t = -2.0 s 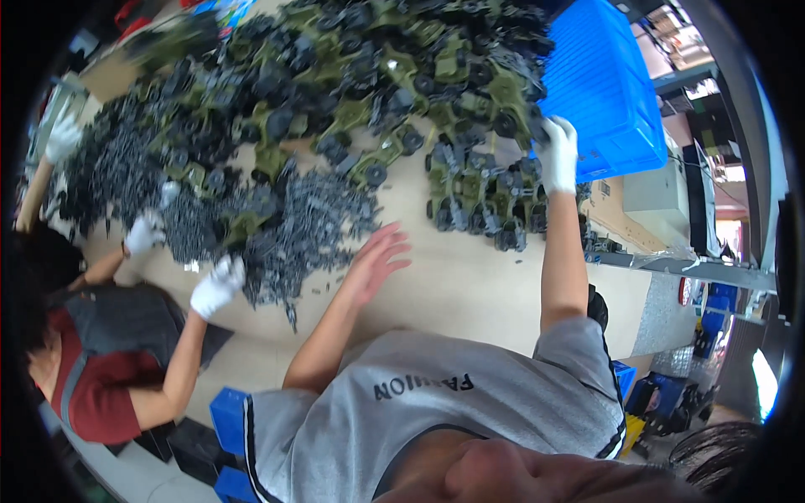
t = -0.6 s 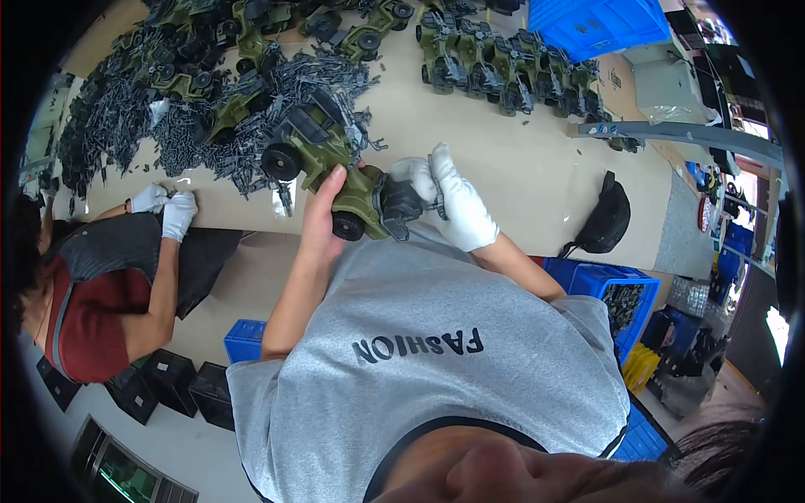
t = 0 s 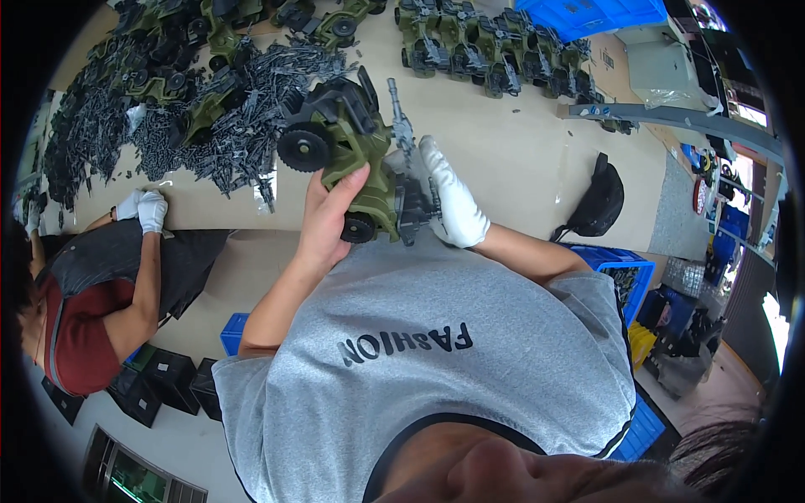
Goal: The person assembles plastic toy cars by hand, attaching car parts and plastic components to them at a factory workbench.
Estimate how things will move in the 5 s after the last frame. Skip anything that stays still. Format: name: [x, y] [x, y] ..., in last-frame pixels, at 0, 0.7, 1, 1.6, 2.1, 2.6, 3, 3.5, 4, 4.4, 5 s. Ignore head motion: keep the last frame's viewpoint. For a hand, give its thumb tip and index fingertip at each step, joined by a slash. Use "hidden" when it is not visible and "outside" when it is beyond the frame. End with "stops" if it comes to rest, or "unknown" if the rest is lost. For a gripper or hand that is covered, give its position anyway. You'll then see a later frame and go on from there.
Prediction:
green toy jeep: [356, 161] [554, 173] [548, 161] stops
green toy jeep: [348, 19] [348, 19] [348, 19] [363, 43] [276, 138] [283, 146] [295, 154] [323, 147] [510, 140] [524, 132] [524, 132]
green toy jeep: [214, 107] [214, 107] [214, 107] [214, 107] [214, 107] [214, 107] [214, 107] [214, 107] [214, 107] [220, 99] [191, 101]
gray plastic toy gun: hidden hidden hidden hidden [344, 58] [346, 163] [333, 155] [378, 121] [541, 141] hidden hidden
left hand: [360, 166]/[365, 150] [547, 197]/[540, 176] [373, 78]/[369, 61] [289, 78]/[300, 70] [252, 137]/[282, 120] [253, 142]/[277, 128] [272, 152]/[281, 132] [304, 155]/[290, 116] [405, 134]/[408, 110] [214, 128]/[203, 101] [200, 103]/[198, 97]
right hand: [431, 142]/[386, 160] [586, 179]/[568, 175] [546, 120]/[556, 116] [371, 42]/[378, 32] [338, 65]/[357, 63] [334, 104]/[315, 143] [350, 134]/[329, 159] [387, 135]/[344, 154] [514, 157]/[520, 152] [390, 100]/[393, 95] [357, 98]/[364, 92]

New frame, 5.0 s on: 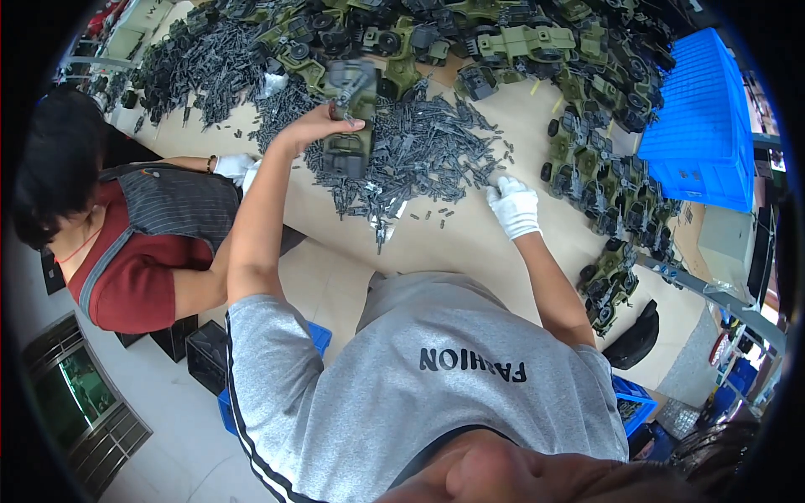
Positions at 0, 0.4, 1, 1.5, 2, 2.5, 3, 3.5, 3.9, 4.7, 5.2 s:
green toy jeep: [348, 116] [426, 217] [464, 248] [487, 273] [513, 259] [581, 274] stops
green toy jeep: hidden hidden hidden hidden hidden hidden [507, 82] [441, 228] [390, 227] [452, 257] [476, 280]
gray plastic toy gun: [496, 180] [510, 246] [510, 266] [524, 251] [546, 246] hidden hidden hidden hidden hidden hidden
gray plastic toy gun: hidden hidden hidden hidden hidden hidden hidden hidden [484, 164] [491, 268] [510, 245]
left hand: [360, 125]/[351, 112] [419, 208]/[432, 195] [466, 243]/[463, 225] [495, 274]/[482, 237] [524, 258]/[515, 236] [459, 157]/[462, 148] [399, 227]/[383, 224] [422, 215]/[451, 221] [385, 219]/[404, 215] [444, 244]/[451, 227] [474, 276]/[463, 237]
right hand: [491, 189]/[499, 186] [519, 232]/[502, 235] [531, 287]/[504, 270] [556, 278]/[500, 272] [548, 283]/[534, 262] [507, 187]/[535, 170] [509, 93]/[513, 81] [463, 287]/[453, 256] [488, 173]/[483, 162] [514, 276]/[486, 265] [535, 263]/[490, 266]

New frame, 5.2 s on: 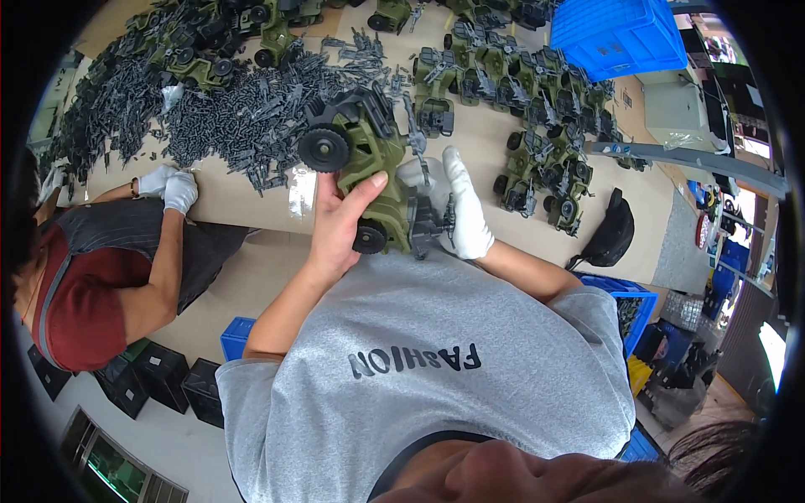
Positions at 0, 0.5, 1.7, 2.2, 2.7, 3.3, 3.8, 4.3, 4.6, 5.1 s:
green toy jeep: [372, 170] [477, 183] hidden [492, 159] stops
green toy jeep: [434, 94] [434, 94] [272, 145] [318, 126] [346, 148] [352, 149] [421, 156] [441, 151] stops
green toy jeep: hidden hidden [397, 7] [397, 7] [397, 7] [397, 7] [397, 7] [397, 7] [404, 5] [323, 154]
gray plastic toy gun: [416, 141] [489, 185] hidden hidden hidden hidden hidden hidden hidden hidden
gray plastic toy gun: hidden hidden [367, 45] [428, 132] [416, 157] [412, 134] [460, 149] hidden hidden hidden
left hand: [380, 177]/[361, 147] [471, 182]/[459, 178] [262, 168]/[285, 148] [314, 131]/[332, 122] [337, 149]/[355, 142] [372, 158]/[372, 144] [428, 150]/[427, 145] [434, 162]/[427, 151] [313, 124]/[331, 123] [305, 132]/[328, 116]
right hand: [451, 150]/[404, 171] [494, 198]/[489, 187] [372, 49]/[390, 48] [424, 93]/[412, 122] [434, 133]/[399, 155] [434, 141]/[399, 149] [466, 164]/[446, 164] [389, 15]/[430, 2] outside [404, 83]/[415, 77]

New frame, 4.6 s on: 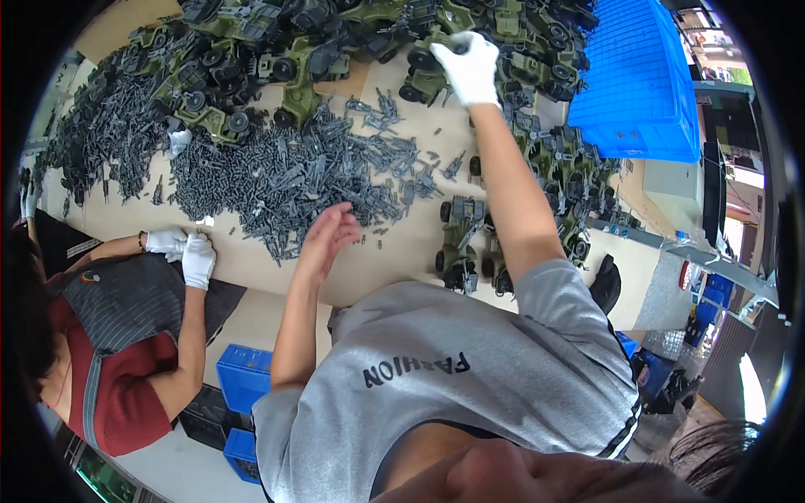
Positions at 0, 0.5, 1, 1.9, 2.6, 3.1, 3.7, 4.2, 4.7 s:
green toy jeep: [431, 69] [339, 227] [344, 233] [381, 238] [378, 252] [393, 251] [411, 253] [555, 237] hidden
gray plastic toy gun: hidden hidden [420, 173] [454, 239] [462, 312] [442, 257] [480, 264] hidden hidden
left hand: [338, 212]/[353, 206] [332, 226]/[354, 206] [331, 242]/[352, 217] [373, 266]/[398, 249] [379, 281]/[404, 270] [402, 292]/[412, 268] [433, 285]/[437, 269] [429, 234]/[435, 226] [346, 209]/[352, 201]
right hand: [436, 54]/[459, 41] [432, 178]/[442, 170] [430, 185]/[425, 168] [472, 229]/[462, 221] [471, 285]/[446, 305] [479, 288]/[439, 288] [490, 287]/[453, 283] [561, 235]/[580, 224] [447, 68]/[449, 70]

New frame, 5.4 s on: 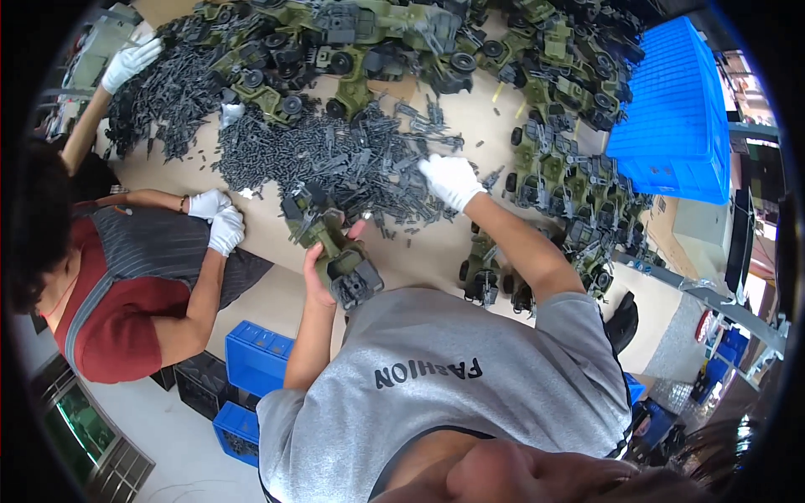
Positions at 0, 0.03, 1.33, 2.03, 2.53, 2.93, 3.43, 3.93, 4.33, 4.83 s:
green toy jeep: [330, 245] [330, 245] [385, 252] [420, 267] [531, 253] hidden hidden hidden hidden hidden
green toy jeep: hidden hidden hidden hidden hidden [383, 27] [372, 140] [364, 230] [369, 220] [391, 244]
gray plastic toy gun: [421, 153] [424, 153] [434, 252] [462, 245] hidden hidden hidden hidden hidden hidden
gray plastic toy gun: hidden hidden hidden hidden hidden hidden hidden [450, 139] [461, 160] [436, 236]
left hand: [324, 243]/[348, 221] [320, 242]/[344, 218] [384, 251]/[409, 247] [423, 274]/[424, 250] [527, 261]/[510, 229] [483, 234]/[489, 224] [305, 166]/[365, 169] [352, 225]/[376, 210] [356, 214]/[377, 203] [385, 248]/[405, 235]
right hand: [432, 170]/[431, 167] [435, 170]/[432, 169] [453, 263]/[430, 251] [484, 267]/[445, 273] [579, 284]/[579, 268] [414, 50]/outside [445, 122]/[409, 88] [449, 146]/[468, 147] [455, 167]/[468, 165] [455, 253]/[432, 261]

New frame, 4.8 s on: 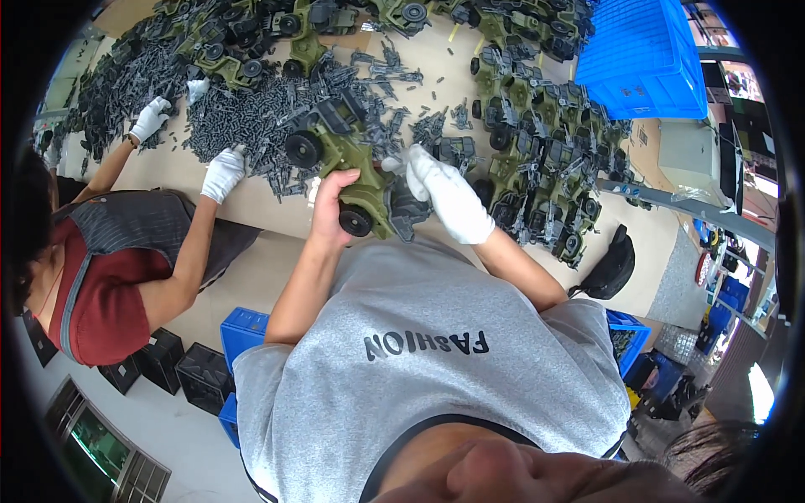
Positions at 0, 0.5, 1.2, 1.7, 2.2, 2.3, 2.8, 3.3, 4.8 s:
green toy jeep: [353, 166] [370, 173] [392, 188] [610, 159] hidden hidden hidden hidden hidden
green toy jeep: [396, 10] [396, 10] [396, 10] [396, 10] [394, 3] [415, 15] [343, 202] [344, 154] [576, 147]
gray plastic toy gun: [395, 145] [401, 143] [434, 171] hidden hidden hidden hidden hidden hidden
gray plastic toy gun: hidden hidden hidden hidden hidden hidden [406, 73] [438, 129] hidden
left hand: [348, 171]/[368, 159] [364, 180]/[372, 157] [399, 210]/[402, 180] [469, 124]/[481, 120] [299, 137]/[305, 127] [287, 143]/[300, 133] [316, 199]/[353, 185] [324, 143]/[348, 136] [565, 171]/[545, 128]
right hand: [415, 157]/[395, 173] [442, 179]/[412, 177] [458, 189]/[437, 170] [626, 173]/[616, 170] [410, 18]/[421, 1] [445, 35]/[446, 13] [411, 83]/[415, 77] [442, 117]/[416, 124] [601, 178]/[589, 154]

